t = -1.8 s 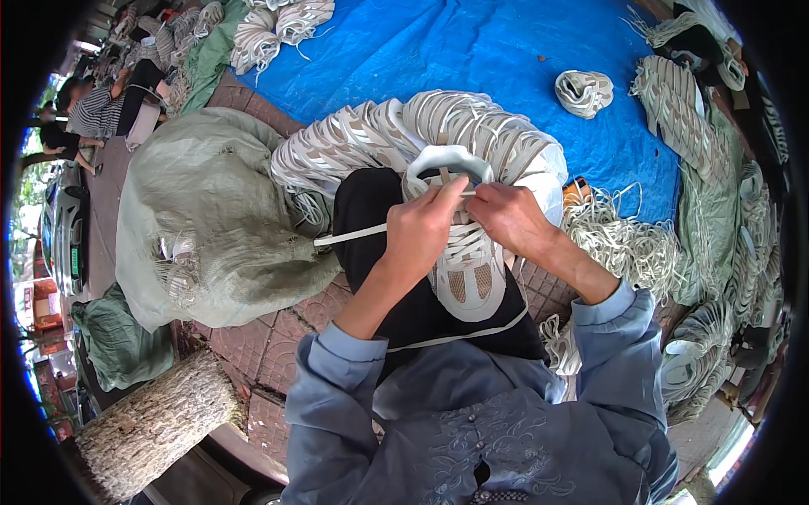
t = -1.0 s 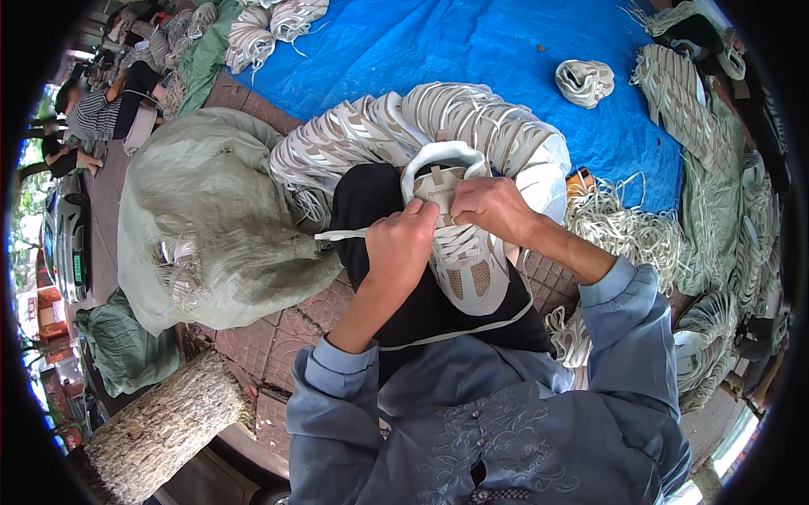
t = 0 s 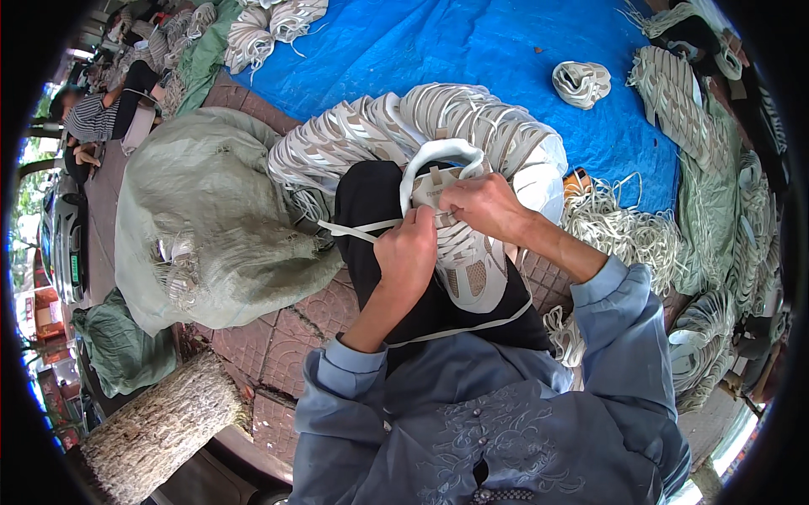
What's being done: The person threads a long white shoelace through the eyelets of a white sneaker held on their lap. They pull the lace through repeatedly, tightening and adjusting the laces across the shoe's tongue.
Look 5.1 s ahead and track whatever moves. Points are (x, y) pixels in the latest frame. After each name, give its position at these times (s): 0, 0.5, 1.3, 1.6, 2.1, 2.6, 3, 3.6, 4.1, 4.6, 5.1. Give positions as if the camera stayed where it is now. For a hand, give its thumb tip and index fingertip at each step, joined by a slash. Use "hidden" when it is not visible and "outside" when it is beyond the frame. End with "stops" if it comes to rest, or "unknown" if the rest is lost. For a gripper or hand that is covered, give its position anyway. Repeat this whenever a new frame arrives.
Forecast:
white and beige sneaker: (461, 246) (462, 249) (459, 254) (458, 251) (458, 251) (458, 253) (462, 260) (461, 258) (464, 259) (467, 255) (475, 258)
long white shoelace: (454, 237) (452, 238) (448, 244) (451, 242) (452, 245) (451, 247) (452, 250) (453, 242) (457, 243) (463, 244) (433, 227)
left hand: (429, 219)/(426, 222) (434, 222)/(430, 222) (433, 223)/(432, 223) (430, 224)/(427, 223) (430, 224)/(426, 224) (421, 230)/(423, 224) (429, 231)/(428, 223) (434, 226)/(441, 213) (437, 224)/(445, 207) (445, 218)/(448, 211) (454, 249)/(455, 230)
right hand: (458, 209)/(452, 203) (462, 208)/(454, 204) (452, 214)/(444, 206) (456, 211)/(436, 192) (455, 216)/(434, 195) (451, 220)/(433, 196) (459, 224)/(441, 204) (461, 218)/(451, 192) (465, 216)/(454, 189) (466, 223)/(452, 188) (466, 215)/(442, 181)

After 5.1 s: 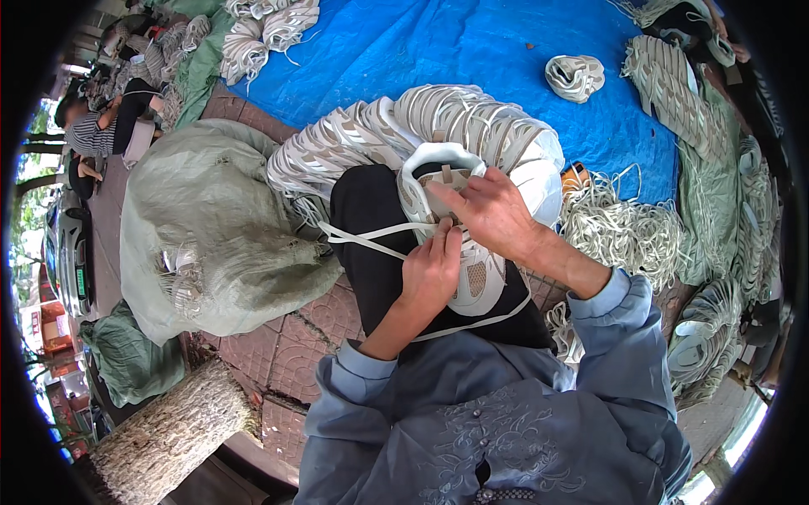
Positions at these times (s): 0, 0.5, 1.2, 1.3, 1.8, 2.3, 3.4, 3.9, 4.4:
white and beige sneaker: (473, 258) (475, 254) (467, 251) (469, 248) (473, 248) (469, 244) (466, 235) (464, 230) (460, 224)
long white shoelace: (430, 227) (430, 227) (462, 240) (464, 238) (478, 231) (473, 228) (474, 216) (467, 214) (466, 213)
left hand: (451, 249)/(452, 230) (452, 251)/(453, 229) (440, 218)/(437, 213) (441, 219)/(439, 215) (452, 215)/(452, 204) (447, 210)/(446, 202) (429, 204)/(427, 199) (424, 200)/(429, 193) (311, 187)/(313, 180)
right hand: (462, 214)/(437, 182) (452, 213)/(430, 185) (457, 204)/(440, 186) (459, 200)/(442, 183) (480, 194)/(460, 173) (486, 190)/(470, 172) (546, 134)/(535, 124) (564, 113)/(546, 104) (566, 107)/(562, 102)

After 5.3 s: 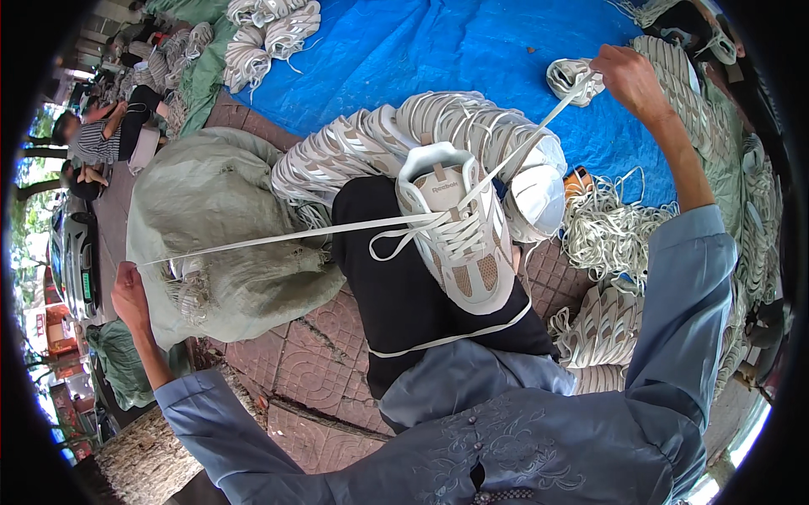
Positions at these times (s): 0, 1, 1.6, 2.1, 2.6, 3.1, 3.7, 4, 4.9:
left hand: (130, 271)/(129, 268) (442, 232)/(442, 227) (437, 199)/(445, 186) (451, 207)/(464, 196) (447, 208)/(457, 195) (435, 215)/(439, 207) (426, 221)/(423, 221) (380, 233)/(383, 227) (430, 224)/(434, 217)
right hand: (608, 70)/(600, 64) (705, 85)/(701, 82) (702, 85)/(701, 87) (711, 82)/(712, 90) (673, 77)/(672, 75) (704, 68)/(695, 54) (477, 208)/(461, 198) (475, 198)/(462, 197) (481, 221)/(462, 206)

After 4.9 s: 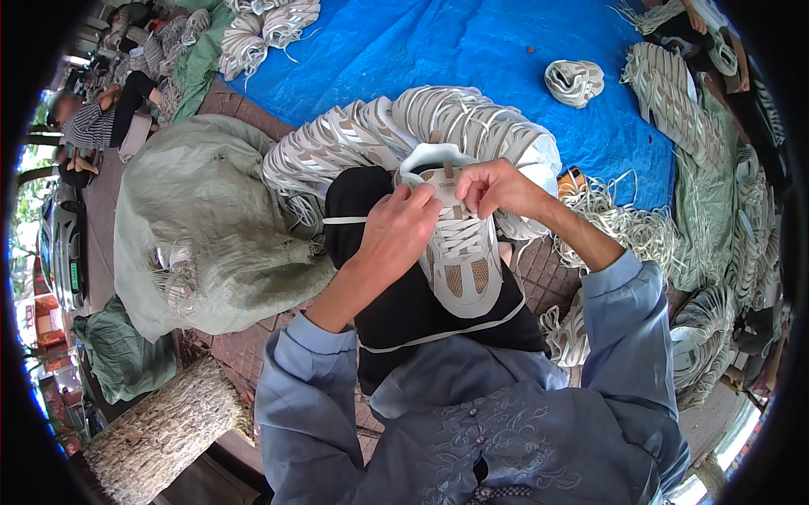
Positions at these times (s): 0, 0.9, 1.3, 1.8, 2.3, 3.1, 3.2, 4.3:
left hand: (426, 218)/(429, 211) (367, 249)/(375, 243) (431, 224)/(436, 207) (429, 215)/(433, 208) (422, 229)/(429, 213) (426, 221)/(425, 220) (416, 222)/(417, 235) (300, 204)/(303, 207)
right hand: (477, 216)/(459, 200) (470, 221)/(458, 206) (486, 223)/(477, 203) (482, 211)/(478, 210) (471, 214)/(464, 209) (470, 206)/(477, 211) (467, 207)/(474, 210) (499, 190)/(502, 189)

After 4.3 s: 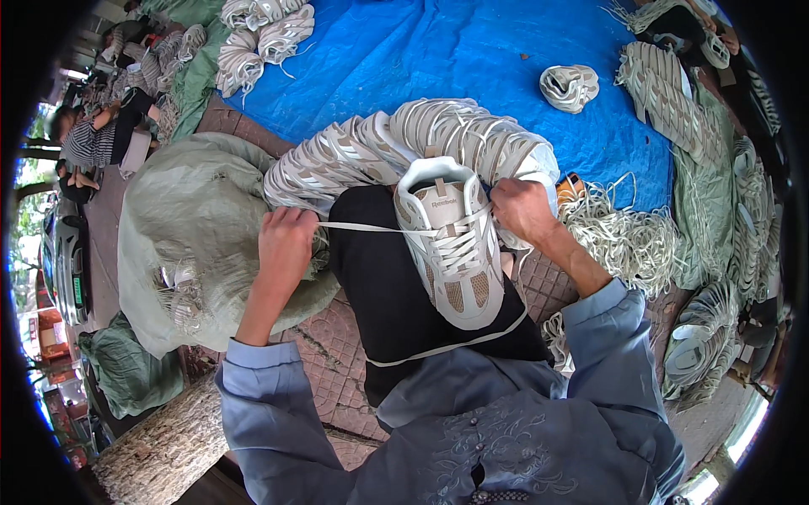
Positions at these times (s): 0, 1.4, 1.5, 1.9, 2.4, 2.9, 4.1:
white and beige sneaker: (453, 244) (453, 244) (453, 244) (457, 248) (460, 257) (461, 257) (454, 264)
long white shoelace: (454, 242) (454, 242) (459, 238) (453, 245) (452, 258) (457, 251) (460, 260)
left hand: (304, 223)/(307, 225) (163, 264)/(165, 260) (204, 228)/(205, 222) (407, 231)/(409, 225) (418, 246)/(417, 241) (421, 248)/(420, 235) (457, 238)/(460, 233)
right hand: (500, 202)/(503, 201) (695, 156)/(695, 154) (686, 151)/(686, 150) (450, 230)/(445, 220) (446, 246)/(441, 235) (466, 236)/(465, 224) (472, 244)/(472, 236)

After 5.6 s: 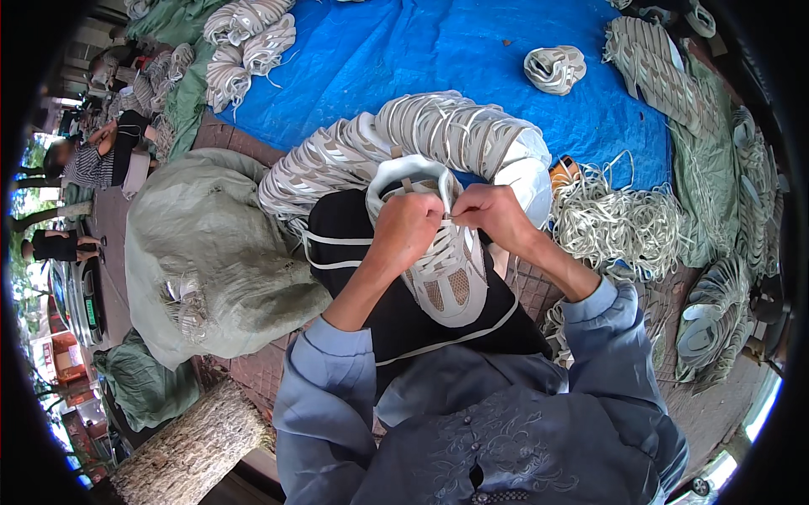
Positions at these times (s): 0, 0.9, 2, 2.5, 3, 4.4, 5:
white and beige sneaker: (440, 250) (438, 265) (439, 242) stops
long white shoelace: (437, 249) (414, 258) (436, 232) (433, 229) (428, 229) (433, 230) (437, 235)
left hand: (438, 214)/(440, 219) (373, 173)/(384, 172) (449, 166)/(427, 175) (324, 149)/(336, 152) (199, 221)/(205, 220) (213, 246)/(221, 246) (185, 273)/(189, 269)
right hand: (463, 218)/(465, 215) (392, 241)/(391, 223) (577, 145)/(565, 152) (597, 75)/(582, 78) (632, 37)/(618, 34) (461, 196)/(471, 192) (483, 212)/(461, 171)

